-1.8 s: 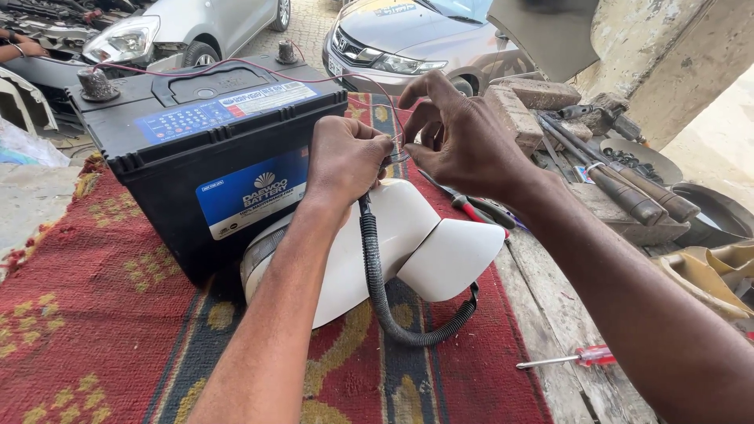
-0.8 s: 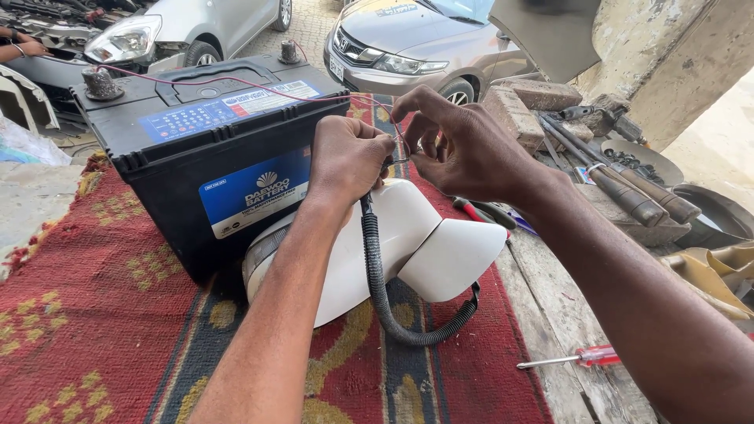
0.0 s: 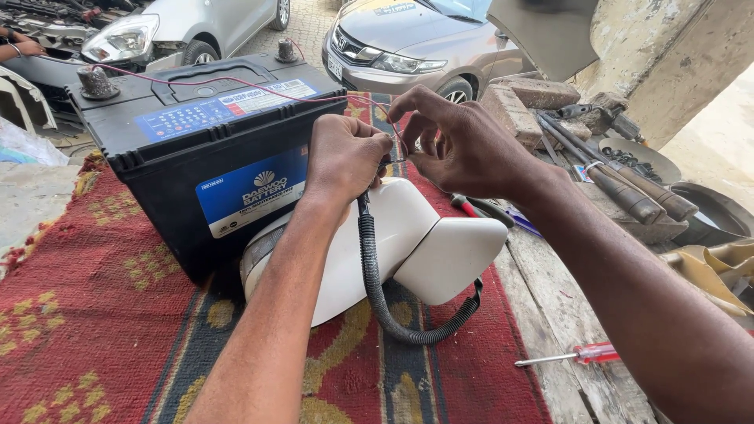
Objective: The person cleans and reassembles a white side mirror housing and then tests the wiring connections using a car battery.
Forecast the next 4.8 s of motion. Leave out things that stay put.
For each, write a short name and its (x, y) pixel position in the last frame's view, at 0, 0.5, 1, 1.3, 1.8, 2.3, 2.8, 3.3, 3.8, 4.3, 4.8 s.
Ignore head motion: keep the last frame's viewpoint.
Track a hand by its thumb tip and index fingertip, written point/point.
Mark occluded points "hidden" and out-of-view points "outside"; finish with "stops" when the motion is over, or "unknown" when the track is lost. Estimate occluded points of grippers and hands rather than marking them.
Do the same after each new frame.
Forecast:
black corrugated mirror wiring harness: (377, 300) (367, 293) (365, 292) (365, 291) (366, 294) (366, 304) (366, 319) (369, 367) (365, 354) (369, 359) (356, 344)
thin pink battery wire: (250, 84) (253, 85) (250, 83) (250, 81) (254, 76) (257, 65) (248, 74) (253, 56) (250, 63) (233, 71) (175, 95)
thin pink battery wire: (359, 102) (361, 107) (359, 108) (359, 107) (362, 106) (379, 106) (372, 102) (357, 113) (358, 108) (389, 123) (389, 123)
left hand: (389, 144)/(393, 158) (388, 144)/(386, 158) (384, 144)/(388, 156) (382, 145)/(382, 159) (386, 145)/(384, 157) (398, 152)/(398, 141) (415, 167)/(414, 157) (451, 230)/(452, 217) (458, 243)/(456, 229) (460, 247)/(459, 232) (459, 243)/(460, 236)
right hand: (422, 161)/(392, 126) (415, 153)/(387, 125) (417, 154)/(385, 124) (416, 155)/(387, 123) (409, 149)/(394, 103) (421, 104)/(425, 80) (420, 117)/(420, 93) (404, 133)/(402, 137) (381, 117)/(378, 134) (388, 101)/(386, 94) (268, 144)/(274, 158)

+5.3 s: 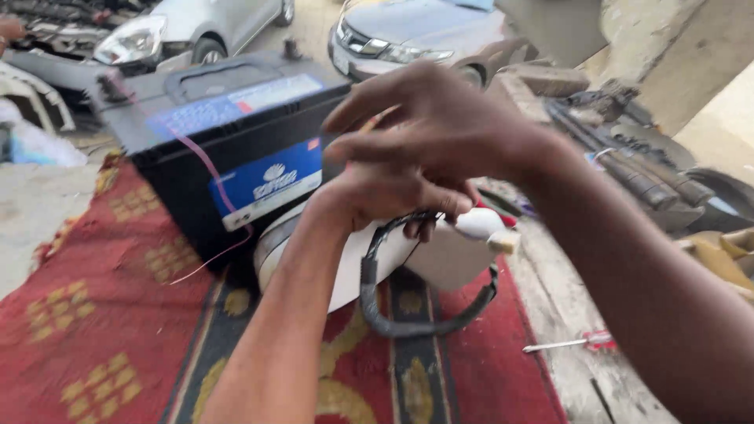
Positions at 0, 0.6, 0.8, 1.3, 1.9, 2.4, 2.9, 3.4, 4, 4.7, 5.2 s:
white side mirror: (359, 253) (359, 253) (359, 253) (388, 234) (437, 217) (552, 204) (517, 185) (515, 195) (559, 168) (527, 207) (508, 222)
black corrugated mirror wiring harness: (371, 312) (419, 317) (455, 308) (429, 303) (464, 294) (644, 246) (447, 217) (328, 301) (329, 371) (330, 354) (353, 366)
left hand: (469, 208)/(476, 206) (458, 147)/(449, 153) (483, 244)/(500, 206) (486, 295)/(477, 220) (508, 260)/(494, 190) (579, 157)/(534, 76) (472, 94)/(414, 84) (389, 153)/(427, 148) (476, 186)/(455, 131) (473, 238)/(440, 130) (485, 249)/(452, 151)
right hand: (333, 150)/(323, 138) (518, 211)/(495, 193) (555, 219)/(541, 205) (537, 217)/(524, 212) (542, 160)/(491, 200) (528, 188)/(472, 214) (563, 181)/(516, 215) (543, 192)/(538, 199) (591, 156)/(594, 140) (564, 196)/(534, 146) (540, 215)/(515, 163)

